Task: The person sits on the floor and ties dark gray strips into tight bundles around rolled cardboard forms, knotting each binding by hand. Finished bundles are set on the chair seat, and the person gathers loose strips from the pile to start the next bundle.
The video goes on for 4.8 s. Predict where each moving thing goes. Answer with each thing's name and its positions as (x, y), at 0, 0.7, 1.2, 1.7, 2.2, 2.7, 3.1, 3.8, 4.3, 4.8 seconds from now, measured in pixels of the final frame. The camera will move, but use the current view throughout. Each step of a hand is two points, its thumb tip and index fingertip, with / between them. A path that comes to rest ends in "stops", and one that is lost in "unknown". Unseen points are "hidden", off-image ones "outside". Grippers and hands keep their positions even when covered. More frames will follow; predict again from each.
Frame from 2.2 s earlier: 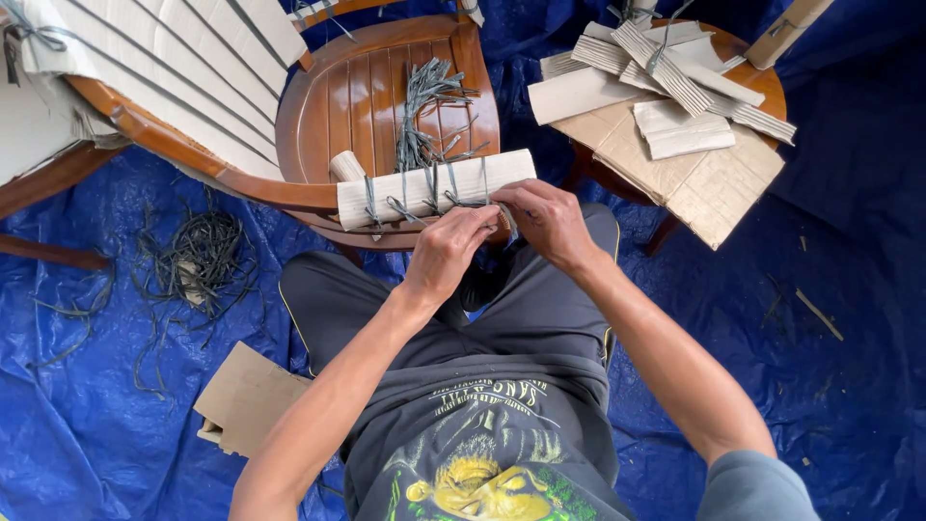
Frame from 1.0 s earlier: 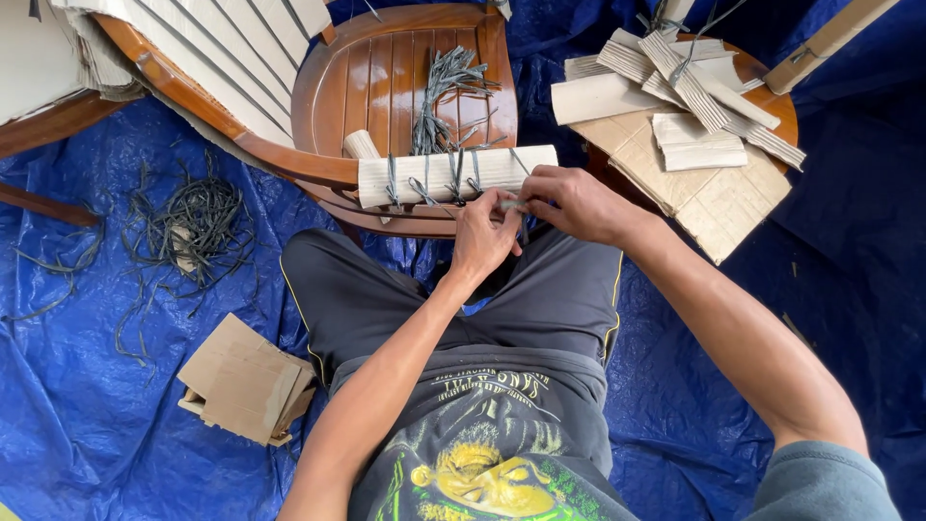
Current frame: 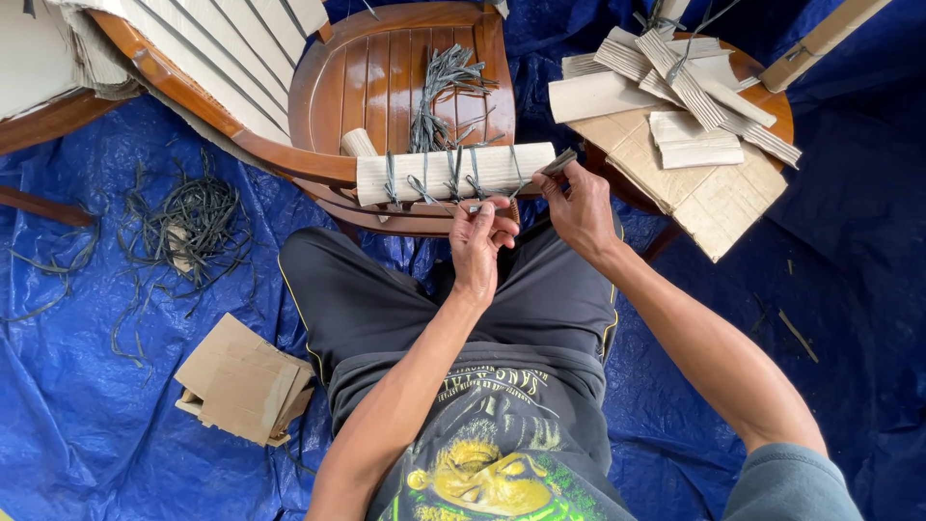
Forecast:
dark gray tying strip: (517, 188) (514, 180) (519, 178) (512, 178) (515, 173) (514, 181) (517, 186) (520, 180) (519, 188) (498, 197)
left hand: (485, 203)/(493, 207) (488, 211)/(497, 213) (493, 214)/(496, 223) (510, 164)/(502, 166) (511, 193)/(500, 182) (497, 178)/(506, 160) (513, 189)/(511, 164) (514, 179)/(518, 171) (505, 176)/(498, 175) (503, 163)/(506, 156)
right hand: (537, 175)/(543, 170) (515, 183)/(522, 173) (523, 174)/(527, 172) (515, 186)/(516, 177) (517, 178)/(515, 178) (518, 187)/(520, 188) (524, 194)/(523, 186) (521, 191)/(527, 177) (528, 197)/(533, 191) (530, 221)/(541, 210)

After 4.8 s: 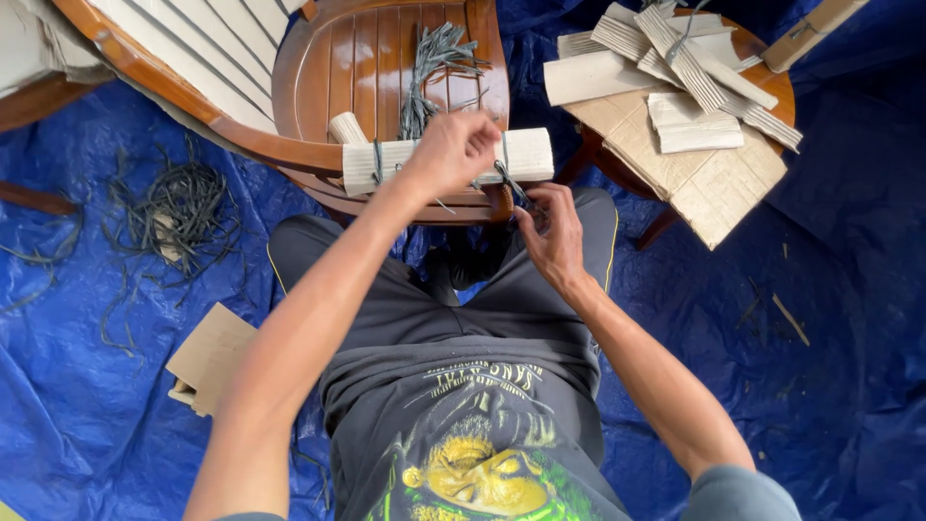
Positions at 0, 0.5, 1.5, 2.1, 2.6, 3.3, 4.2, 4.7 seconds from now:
bundle of dark gray strips: (421, 78) (421, 78) (397, 26) outside (355, 0) (388, 36) (344, 78) (364, 99)
dark gray tying strip: hidden hidden hidden hidden (423, 85) (385, 111) (451, 46) hidden
left hand: (493, 150)/(497, 143) (399, 101)/(393, 96) (414, 57)/(408, 61) (383, 16)/(391, 8) (377, 21)/(387, 16) (404, 49)/(415, 53) (334, 70)/(341, 74) (422, 80)/(419, 80)
right hand: (522, 211)/(533, 200) (555, 225)/(556, 223) (564, 103)/(558, 113) (438, 76)/(444, 67) (405, 106)/(394, 91) (400, 118)/(394, 89) (457, 38)/(450, 50) (616, 185)/(606, 185)

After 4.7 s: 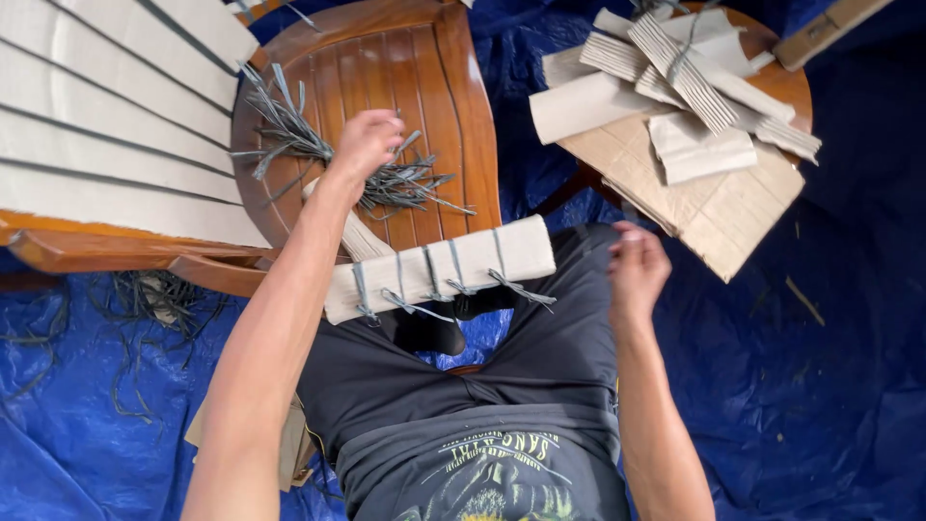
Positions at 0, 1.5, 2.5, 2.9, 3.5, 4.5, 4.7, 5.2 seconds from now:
dark gray tying strip: hidden (512, 186) (510, 193) (495, 187) (540, 334) hidden hidden hidden
left hand: (398, 124)/(394, 115) (515, 211)/(506, 216) (514, 175)/(505, 188) (503, 169)/(497, 181) (490, 238)/(494, 210) (279, 136)/(279, 139) (352, 191)/(338, 168) (354, 212)/(335, 178)
right hand: (629, 230)/(618, 227) (519, 245)/(507, 242) (526, 298)/(522, 293) (518, 291)/(508, 290) (540, 278)/(543, 272) (527, 280)/(518, 278) (530, 283)/(520, 284) (535, 280)/(528, 292)

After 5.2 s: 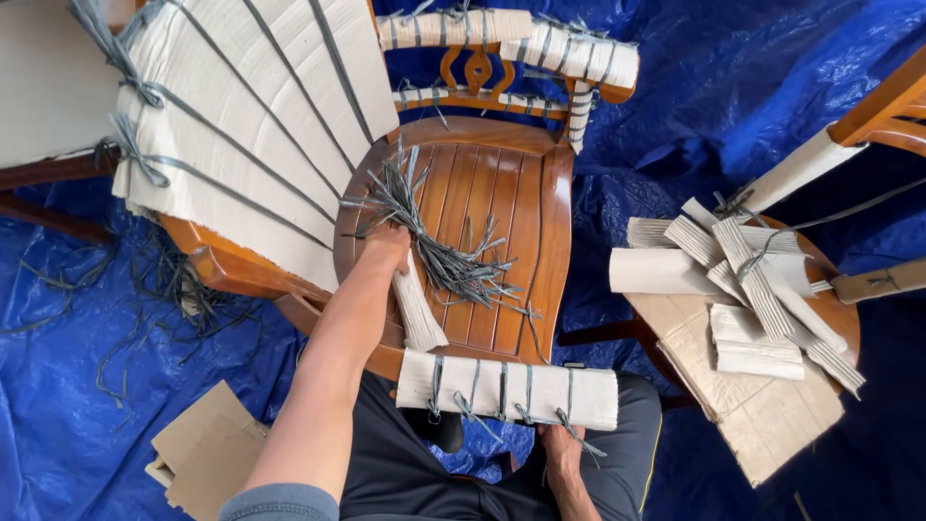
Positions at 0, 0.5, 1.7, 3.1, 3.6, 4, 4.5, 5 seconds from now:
narrow corrugated cardboard piece: (414, 304) (423, 300) outside (238, 420) (296, 432) (298, 428) (258, 408) (256, 394)
left hand: (403, 276)/(397, 238) (412, 263)/(417, 246) (262, 328)/(247, 320) (347, 383)/(342, 336) (344, 368)/(339, 325) (348, 363)/(341, 329) (352, 364)/(330, 308) (340, 340)/(304, 296)
right hand: (552, 407)/(542, 415) (550, 405)/(543, 411) (356, 421)/(374, 384) (359, 393)/(376, 357) (363, 382)/(392, 360) (361, 384)/(389, 356) (362, 311)/(368, 308) (316, 356)/(363, 333)

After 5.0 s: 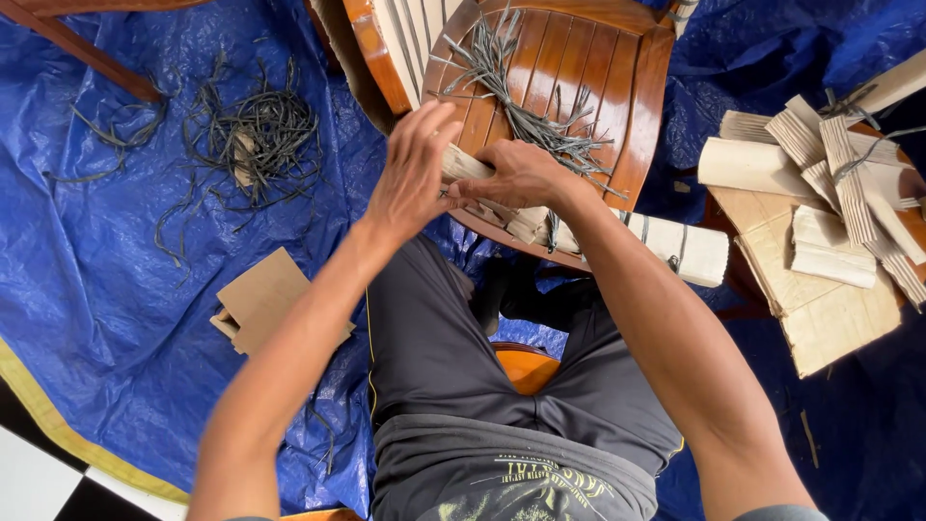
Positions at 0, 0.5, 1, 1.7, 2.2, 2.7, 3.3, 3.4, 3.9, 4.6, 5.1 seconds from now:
narrow corrugated cardboard piece: (466, 171) (464, 167) (469, 170) (479, 186) (463, 182) (457, 188) stops
dark gray tying strip: hidden (444, 194) (449, 185) (452, 200) (448, 192) (458, 172) (464, 160) (461, 156) (465, 162) (462, 180) (467, 189)
left hand: (471, 183)/(455, 123) (464, 189)/(451, 176) (458, 191)/(445, 184) (467, 197)/(455, 192) (446, 200)/(440, 189) (461, 164)/(454, 156) (458, 134)/(455, 117) (434, 136)/(424, 98) (449, 177)/(446, 173) (451, 184)/(449, 189) (453, 175)/(455, 199)
right hand: (450, 194)/(482, 187) (452, 194)/(484, 185) (457, 195)/(497, 172) (482, 150)/(491, 153) (474, 175)/(464, 161) (472, 174)/(470, 166) (461, 175)/(461, 177) (462, 171)/(458, 182) (467, 166)/(467, 172) (466, 186)/(472, 178) (462, 187)/(473, 177)

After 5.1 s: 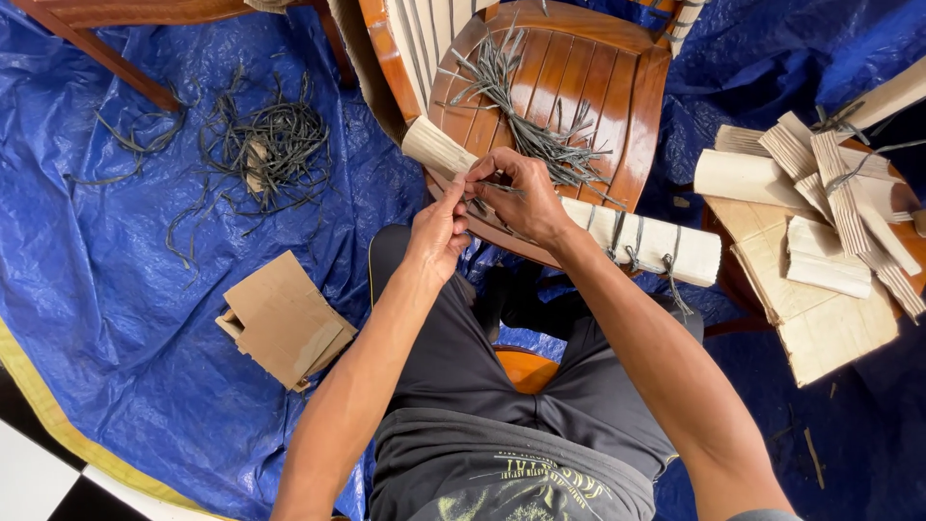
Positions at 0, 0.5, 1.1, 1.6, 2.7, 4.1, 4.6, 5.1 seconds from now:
left hand: (459, 178)/(460, 201) (437, 196)/(442, 192) (440, 190)/(448, 188) (441, 189)/(448, 188) (460, 203)/(453, 202) (460, 173)/(464, 153) (462, 179)/(462, 168) (451, 188)/(445, 182)
right hand: (467, 188)/(478, 178) (488, 149)/(488, 156) (483, 170)/(482, 161) (475, 178)/(478, 174) (467, 174)/(473, 181) (474, 175)/(484, 165) (475, 178)/(483, 169) (493, 158)/(497, 154)

